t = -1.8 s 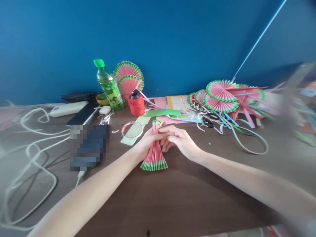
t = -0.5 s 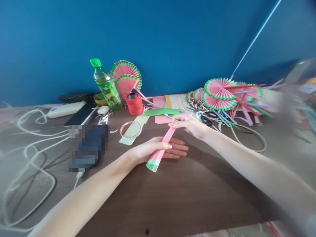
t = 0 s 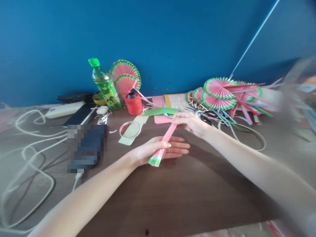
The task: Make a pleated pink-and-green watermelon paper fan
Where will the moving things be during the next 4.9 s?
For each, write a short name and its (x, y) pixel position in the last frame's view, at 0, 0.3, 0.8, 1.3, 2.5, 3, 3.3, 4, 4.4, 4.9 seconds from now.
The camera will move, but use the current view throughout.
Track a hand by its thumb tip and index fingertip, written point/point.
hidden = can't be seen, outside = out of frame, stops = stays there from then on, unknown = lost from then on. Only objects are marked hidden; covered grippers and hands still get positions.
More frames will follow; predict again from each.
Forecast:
pleated pink-and-green paper fan: (165, 142) (170, 136) (169, 137) (167, 144) (156, 133) (157, 134) (164, 136) (162, 156) (165, 153) (164, 149)
thin red thread piece: hidden hidden hidden hidden hidden (178, 136) (170, 138) hidden hidden hidden
left hand: (172, 147)/(185, 141) (173, 152)/(189, 147) (172, 152)/(184, 147) (173, 144)/(179, 142) (161, 125)/(161, 134) (161, 127)/(166, 130) (163, 136)/(163, 143) (167, 144)/(162, 155) (170, 145)/(169, 152) (171, 139)/(173, 143)
right hand: (170, 122)/(174, 124) (174, 118)/(177, 120) (173, 119)/(176, 121) (170, 123)/(171, 124) (162, 142)/(160, 139) (173, 132)/(171, 135) (174, 138)/(172, 141) (167, 141)/(167, 148) (166, 135)/(164, 140) (166, 132)/(167, 137)

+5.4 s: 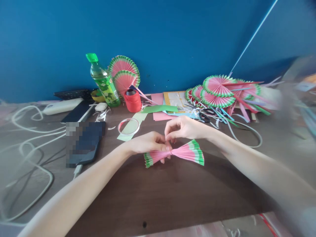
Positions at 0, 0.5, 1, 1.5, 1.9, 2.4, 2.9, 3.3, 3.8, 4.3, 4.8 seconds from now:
pleated pink-and-green paper fan: (173, 153) (165, 134) (157, 129) (172, 141) (184, 151) (177, 139) (165, 121) (160, 119) (152, 136) (154, 136) (156, 144)
thin red thread piece: (169, 146) (164, 138) (160, 131) hidden hidden hidden hidden hidden hidden hidden hidden
left hand: (173, 150)/(171, 155) (167, 134)/(163, 133) (157, 127)/(157, 130) (164, 140)/(166, 144) (173, 147)/(173, 151) (168, 137)/(165, 140) (160, 126)/(159, 128) (161, 126)/(160, 127) (155, 135)/(157, 134) (162, 128)/(160, 131) (163, 134)/(161, 136)
right hand: (166, 140)/(168, 139) (165, 130)/(167, 132) (165, 134)/(164, 140) (170, 133)/(170, 137) (177, 144)/(175, 146) (168, 138)/(172, 139) (167, 119)/(169, 122) (166, 118)/(168, 121) (162, 134)/(161, 138) (163, 131)/(164, 132) (163, 132)/(164, 134)

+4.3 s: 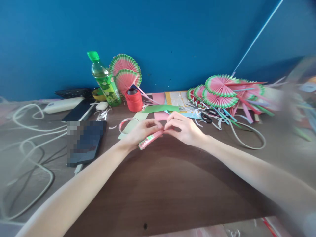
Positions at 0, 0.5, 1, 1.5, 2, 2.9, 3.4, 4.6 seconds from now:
pleated pink-and-green paper fan: (156, 136) (158, 144) (157, 148) (157, 150) stops
left hand: (164, 128)/(162, 131) (164, 134)/(162, 136) (164, 138)/(161, 138) (164, 140)/(164, 139) (165, 140)/(163, 141) (164, 138)/(162, 140) (163, 138)/(162, 140) (165, 139)/(165, 139)
right hand: (165, 131)/(165, 132) (165, 133)/(165, 134) (163, 135)/(164, 137) (165, 138)/(156, 133) (164, 136)/(165, 137) (167, 138)/(166, 142) (168, 137)/(160, 143) (163, 134)/(162, 135)

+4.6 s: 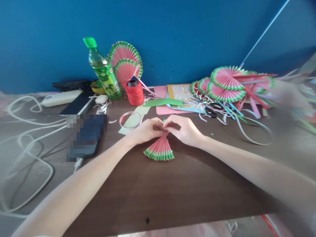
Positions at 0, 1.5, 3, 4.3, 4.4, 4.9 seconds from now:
pleated pink-and-green paper fan: (161, 144) (161, 143) (162, 140) (165, 139) (164, 139) (167, 136)
left hand: (167, 134)/(167, 134) (169, 131)/(166, 134) (164, 127)/(163, 128) stops

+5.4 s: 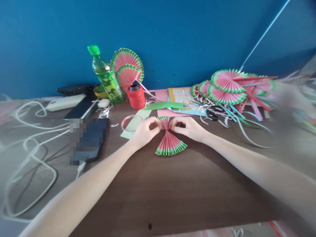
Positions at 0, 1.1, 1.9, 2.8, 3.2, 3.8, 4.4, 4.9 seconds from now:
right hand: (172, 129)/(174, 131) (169, 128)/(170, 130) (170, 128)/(170, 130) (173, 129)/(176, 131) (174, 130)/(175, 131) (170, 128)/(170, 129) (166, 132)/(171, 131) (166, 131)/(172, 131)

